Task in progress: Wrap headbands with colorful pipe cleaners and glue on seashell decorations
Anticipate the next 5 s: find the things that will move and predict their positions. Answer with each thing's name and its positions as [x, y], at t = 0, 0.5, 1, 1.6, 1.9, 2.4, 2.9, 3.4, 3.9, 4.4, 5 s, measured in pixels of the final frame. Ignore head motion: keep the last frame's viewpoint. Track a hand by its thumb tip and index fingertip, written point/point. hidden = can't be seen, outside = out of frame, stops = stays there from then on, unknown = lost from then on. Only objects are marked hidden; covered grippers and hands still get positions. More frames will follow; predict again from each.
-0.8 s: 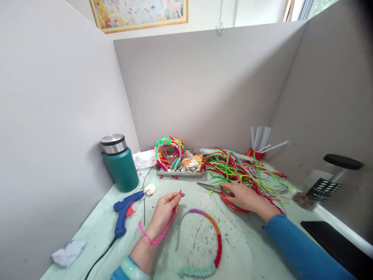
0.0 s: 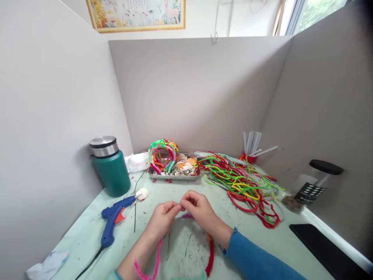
pink pipe cleaner: [158, 258] [162, 250] [178, 203] [188, 193] [201, 193] [208, 187] [204, 192] [208, 191] [209, 192] [206, 198] [193, 197]
left hand: [184, 204]/[185, 211] [184, 204]/[189, 208] [182, 201]/[185, 208] [183, 205]/[185, 212] [185, 207]/[183, 210] [185, 208]/[183, 212] [180, 204]/[183, 212] [182, 208]/[182, 212] [178, 214]/[180, 220] [186, 207]/[185, 216] [183, 208]/[184, 216]
right hand: [183, 201]/[183, 204] [193, 190]/[193, 193] [182, 199]/[179, 202] [191, 189]/[189, 186] [186, 195]/[185, 203] [191, 189]/[193, 200] [186, 196]/[188, 205] [187, 195]/[190, 205] [184, 199]/[187, 208] [185, 198]/[184, 205] [184, 204]/[184, 208]

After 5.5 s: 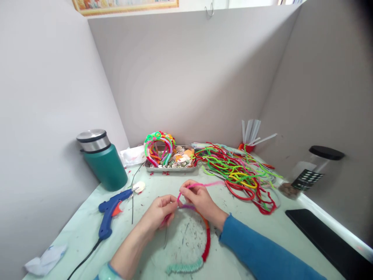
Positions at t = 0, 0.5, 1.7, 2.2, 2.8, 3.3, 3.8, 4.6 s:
pink pipe cleaner: [184, 190] [182, 191] [179, 199] [177, 213] [152, 236] [161, 235] [159, 237] [168, 213]
left hand: [181, 201]/[181, 207] [177, 197]/[178, 201] [180, 203]/[171, 214] [180, 202]/[179, 211] [181, 200]/[177, 206] [181, 198]/[180, 205] [182, 200]/[179, 209] [179, 199]/[179, 205]
right hand: [182, 189]/[183, 193] [180, 190]/[178, 192] [182, 186]/[182, 197] [187, 181]/[184, 186] [179, 190]/[181, 198] [180, 188]/[180, 195] [182, 189]/[187, 195] [185, 183]/[186, 183]

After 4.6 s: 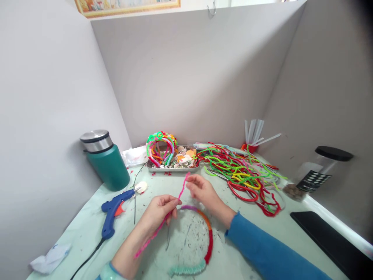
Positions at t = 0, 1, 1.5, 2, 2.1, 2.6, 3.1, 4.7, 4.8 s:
pink pipe cleaner: [170, 214] [185, 192] [186, 187] [190, 180] [191, 178] [195, 173] [195, 173] hidden [209, 169]
left hand: [182, 200]/[181, 206] [181, 198]/[182, 207] [182, 198]/[183, 205] [181, 198]/[184, 204] [181, 198]/[183, 204] [182, 197]/[181, 204] [183, 197]/[180, 208] [199, 238]/[203, 225] [189, 214]/[191, 209]
right hand: [187, 183]/[188, 183] [180, 194]/[183, 198] [182, 192]/[184, 195] [183, 189]/[185, 193] [181, 193]/[183, 195] stops

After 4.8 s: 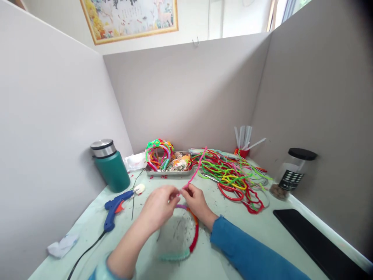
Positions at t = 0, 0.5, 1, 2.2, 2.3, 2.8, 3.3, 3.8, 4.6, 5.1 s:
pink pipe cleaner: [196, 171] [189, 172] [184, 174] [181, 176] [180, 176] [181, 177] [186, 180] [194, 186] [198, 187] [199, 186]
partly wrapped multicolor headband: [196, 221] [196, 222] [198, 226] [196, 226] [196, 226] [195, 227] [196, 221] [197, 211] stops
left hand: [175, 208]/[178, 205] [171, 203]/[174, 206] [174, 204]/[175, 209] [176, 204]/[176, 209] [177, 205]/[177, 209] [178, 205]/[178, 207] [177, 200]/[177, 205] [174, 194]/[176, 195] stops
right hand: [182, 191]/[182, 195] [179, 192]/[179, 196] [177, 197]/[178, 200] [177, 198]/[178, 202] [177, 197]/[179, 202] [177, 196]/[179, 199] [179, 193]/[180, 195] [178, 194]/[180, 198] [177, 192]/[177, 194] [177, 191]/[177, 195]

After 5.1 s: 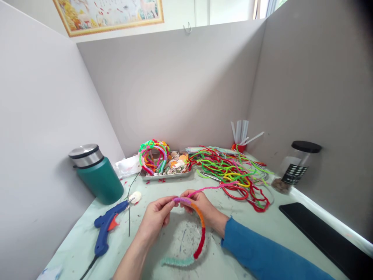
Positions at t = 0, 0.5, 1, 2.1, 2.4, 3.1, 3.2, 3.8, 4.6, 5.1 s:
pink pipe cleaner: [204, 189] [203, 188] [202, 188] [195, 195] [183, 190] [187, 198] [190, 201] [171, 208] [183, 219] [183, 178]
partly wrapped multicolor headband: [201, 215] [201, 216] [200, 218] [186, 199] [181, 195] [183, 195] [184, 195] [186, 197] [189, 229] [190, 238]
left hand: [177, 201]/[179, 199] [177, 201]/[177, 199] [177, 200]/[176, 199] [164, 193]/[165, 198] [156, 190]/[156, 194] [162, 193]/[161, 192] [164, 193]/[163, 193] [167, 194]/[167, 192] [170, 195]/[171, 193] [171, 197]/[172, 194]
right hand: [181, 198]/[180, 202] [181, 196]/[181, 200] [180, 198]/[181, 202] [184, 195]/[182, 197] [188, 190]/[187, 183] [172, 225]/[166, 216] [175, 214]/[169, 203] [177, 213]/[176, 215] [177, 195]/[176, 200] [175, 196]/[171, 194]

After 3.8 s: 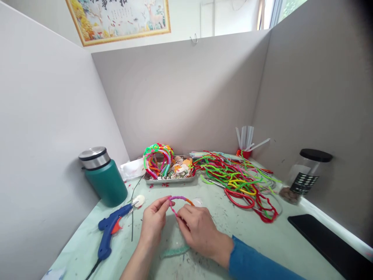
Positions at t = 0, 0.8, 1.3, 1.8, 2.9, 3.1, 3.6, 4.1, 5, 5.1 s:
pink pipe cleaner: [175, 213] [187, 226] [188, 184] [204, 249] [205, 257] [205, 259] [201, 263] [201, 251] [165, 177] [168, 177]
partly wrapped multicolor headband: [191, 203] [193, 237] [194, 246] [204, 227] [206, 233] [206, 231] [207, 232] [207, 232] [206, 235] [205, 236]
left hand: [172, 199]/[171, 197] [174, 200]/[175, 198] [176, 202]/[176, 199] [179, 203]/[179, 201] [181, 211]/[181, 208] [181, 213]/[181, 211] [182, 211]/[181, 211] [185, 208]/[180, 211] [180, 205]/[183, 217] [181, 204]/[182, 217]
right hand: [181, 219]/[180, 222] [182, 201]/[181, 206] [180, 202]/[176, 199] [188, 199]/[185, 203] [184, 208]/[185, 212] [184, 209]/[186, 214] [184, 209]/[186, 213] [184, 211]/[184, 214] [184, 208]/[180, 215] [184, 208]/[179, 215]

